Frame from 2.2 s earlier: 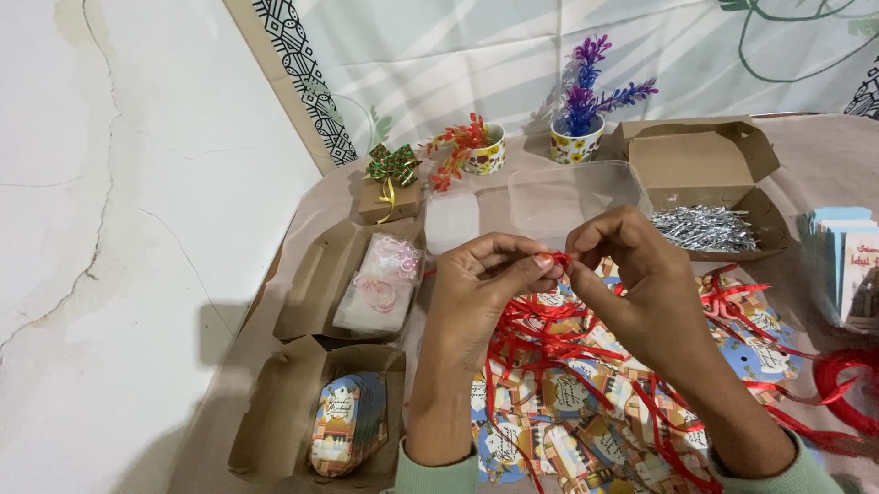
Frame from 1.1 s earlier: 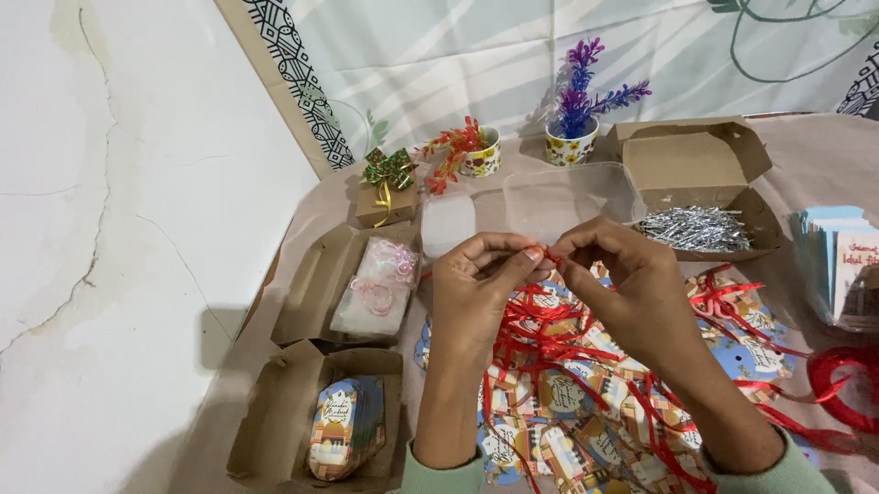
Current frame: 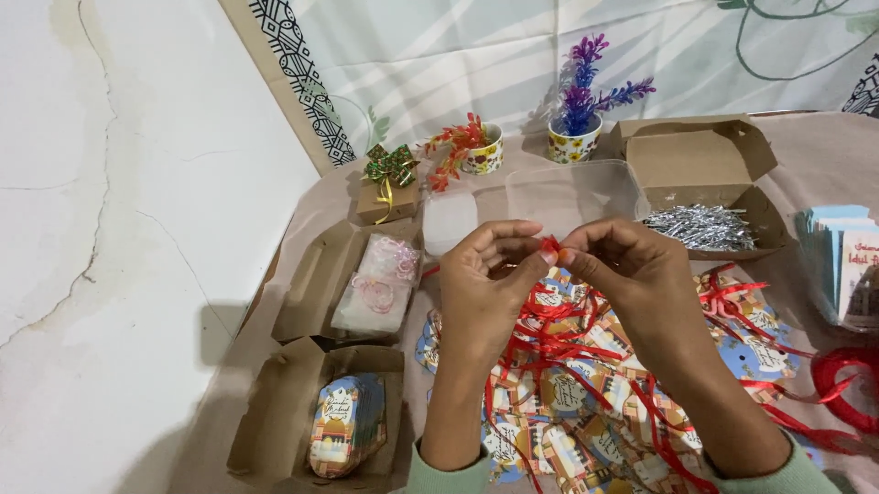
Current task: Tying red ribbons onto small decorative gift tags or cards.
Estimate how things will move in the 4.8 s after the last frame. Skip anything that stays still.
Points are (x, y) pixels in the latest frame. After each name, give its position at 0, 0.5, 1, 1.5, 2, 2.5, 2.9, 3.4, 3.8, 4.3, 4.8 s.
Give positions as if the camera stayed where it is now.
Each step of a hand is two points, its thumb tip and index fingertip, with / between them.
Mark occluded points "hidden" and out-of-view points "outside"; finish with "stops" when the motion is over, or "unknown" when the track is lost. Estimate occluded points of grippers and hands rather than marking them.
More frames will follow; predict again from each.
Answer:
thin red satin ribbon: (551, 247) (547, 242) (543, 239) (553, 241) (559, 239) (563, 245) (575, 245) (566, 254) (564, 250) (567, 247) (554, 241)
left hand: (555, 254)/(537, 227) (555, 253)/(537, 225) (549, 248)/(531, 224) (558, 254)/(539, 228) (553, 249)/(537, 230) (557, 256)/(543, 234) (549, 251)/(541, 229) (560, 264)/(554, 255) (543, 261)/(543, 247) (557, 257)/(551, 245) (539, 258)/(539, 236)
right hand: (560, 257)/(557, 250) (567, 254)/(557, 252) (566, 258)/(566, 248) (574, 253)/(567, 249) (574, 258)/(567, 253) (563, 256)/(562, 226) (592, 230)/(588, 229) (588, 234)/(578, 227) (581, 240)/(571, 237) (574, 253)/(562, 223) (559, 274)/(557, 231)

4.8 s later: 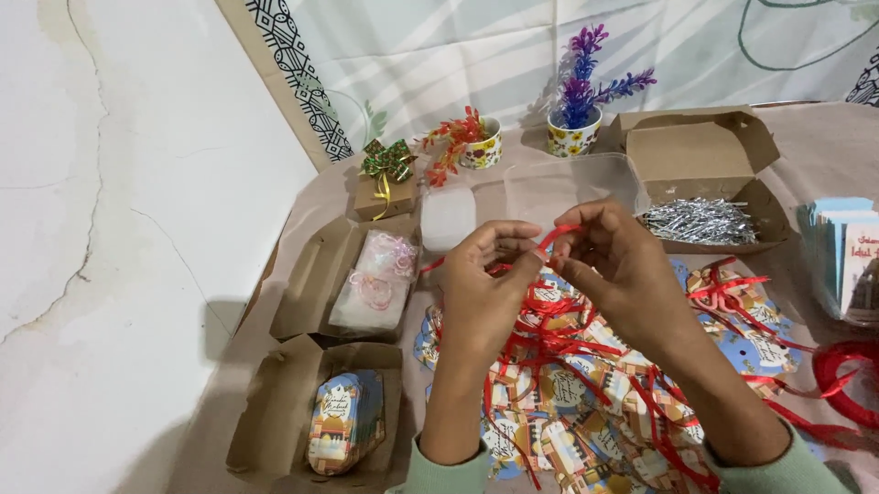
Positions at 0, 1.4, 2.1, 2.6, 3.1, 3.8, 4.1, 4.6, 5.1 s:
thin red satin ribbon: hidden (530, 300) (538, 264) (532, 272) (534, 258) (528, 250) (534, 251) (534, 242) (538, 241)
left hand: (538, 254)/(538, 231) (508, 305)/(513, 303) (513, 269)/(522, 280) (530, 295)/(503, 244) (514, 255)/(532, 286) (487, 230)/(491, 244) (496, 229)/(511, 237) (519, 236)/(531, 224) (520, 229)/(522, 231)
right hand: (559, 270)/(556, 226) (554, 289)/(542, 291) (568, 258)/(563, 263) (559, 273)/(553, 274) (561, 265)/(555, 267) (560, 259)/(562, 270) (575, 239)/(573, 254) (555, 245)/(544, 241) (553, 248)/(540, 239)

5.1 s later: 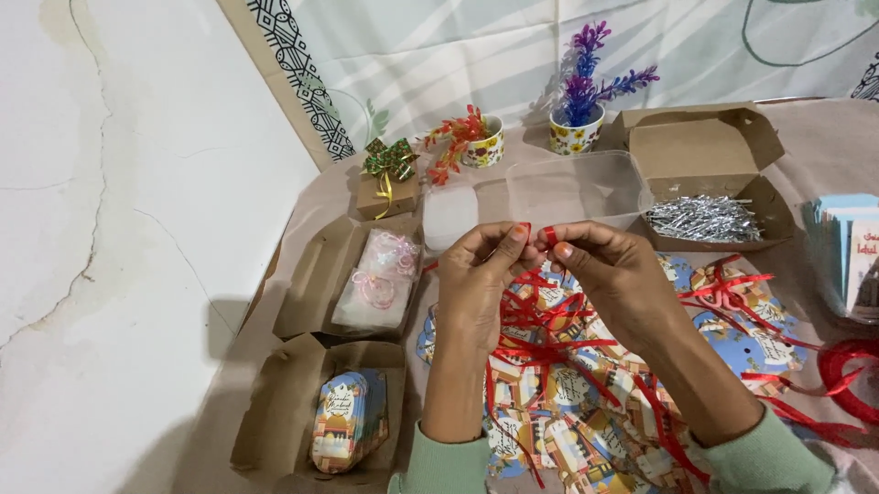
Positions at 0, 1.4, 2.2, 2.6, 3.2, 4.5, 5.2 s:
thin red satin ribbon: (540, 239) (547, 242) (554, 251) (547, 260) (545, 258) (540, 268) (538, 249)
left hand: (521, 227)/(524, 229) (541, 244)/(539, 232) (557, 255)/(556, 244) (542, 264)/(539, 255) (550, 266)/(538, 252) (542, 262)/(533, 251) (524, 247)/(516, 243)
right hand: (555, 246)/(542, 237) (555, 248)/(550, 243) (550, 258)/(549, 251) (554, 263)/(543, 255) (556, 267)/(547, 256) (541, 268)/(532, 254) (555, 265)/(553, 250)

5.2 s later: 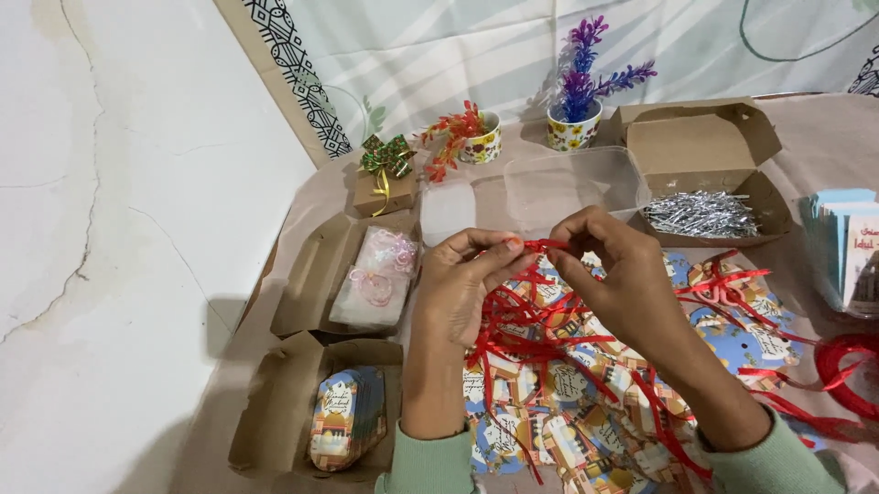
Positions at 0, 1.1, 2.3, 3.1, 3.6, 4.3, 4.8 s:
thin red satin ribbon: (537, 246) (539, 245) (519, 244) (537, 261) (583, 210) (694, 175) (643, 201)
left hand: (522, 244)/(515, 239) (519, 239)/(512, 231) (544, 249)/(497, 207) (544, 274)/(516, 196) (536, 262)/(550, 287) (530, 249)/(536, 270) (474, 242)/(484, 256)
right hand: (554, 261)/(552, 246) (558, 254)/(540, 231) (554, 275)/(559, 234) (557, 258)/(553, 251) (602, 213)/(596, 220) (677, 188)/(693, 198) (656, 190)/(661, 194)

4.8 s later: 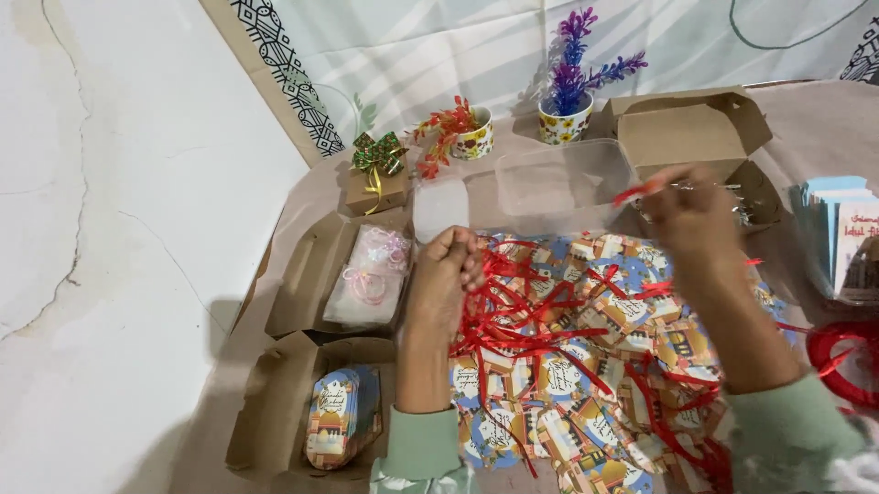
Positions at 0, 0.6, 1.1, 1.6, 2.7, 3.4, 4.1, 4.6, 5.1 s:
thin red satin ribbon: (633, 193) (552, 208) (521, 226) (513, 231) (530, 243) (548, 235) (537, 240) (536, 244) (529, 229)
left hand: (466, 238)/(475, 252) (554, 235)/(529, 224) (533, 229)/(527, 231) (521, 232)/(518, 240) (529, 255)/(527, 250) (524, 258)/(539, 250) (539, 252)/(522, 214) (536, 256)/(522, 213) (532, 237)/(504, 205)
right hand: (646, 181)/(651, 186) (572, 221)/(561, 215) (530, 239)/(526, 238) (536, 243)/(527, 245) (556, 228)/(541, 221) (546, 238)/(542, 247) (541, 234)/(537, 245) (562, 218)/(550, 216) (515, 256)/(512, 262)

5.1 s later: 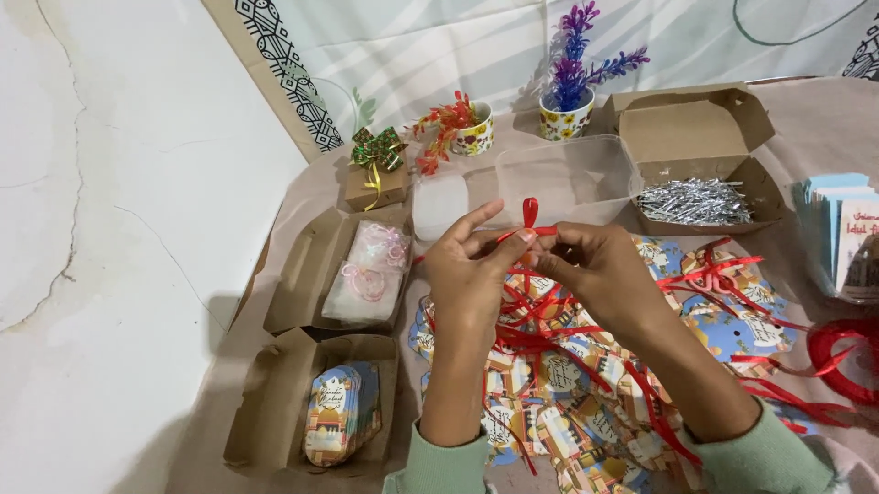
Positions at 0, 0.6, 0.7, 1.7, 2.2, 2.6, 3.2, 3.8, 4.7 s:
thin red satin ribbon: (530, 226) (533, 233) (535, 233) (537, 233) (547, 246) (549, 252) (546, 247) (634, 250) (643, 271)
left hand: (534, 234)/(505, 202) (533, 239)/(499, 205) (537, 239)/(502, 206) (543, 235)/(503, 206) (553, 251)/(527, 209) (538, 244)/(524, 196) (544, 246)/(510, 194) (533, 259)/(523, 229) (533, 293)/(531, 274)
right hand: (516, 254)/(513, 259) (543, 242)/(538, 242) (543, 241)/(538, 246) (558, 242)/(551, 248) (549, 240)/(542, 242) (559, 227)/(552, 234) (554, 236)/(542, 232) (660, 232)/(642, 236) (573, 287)/(560, 276)

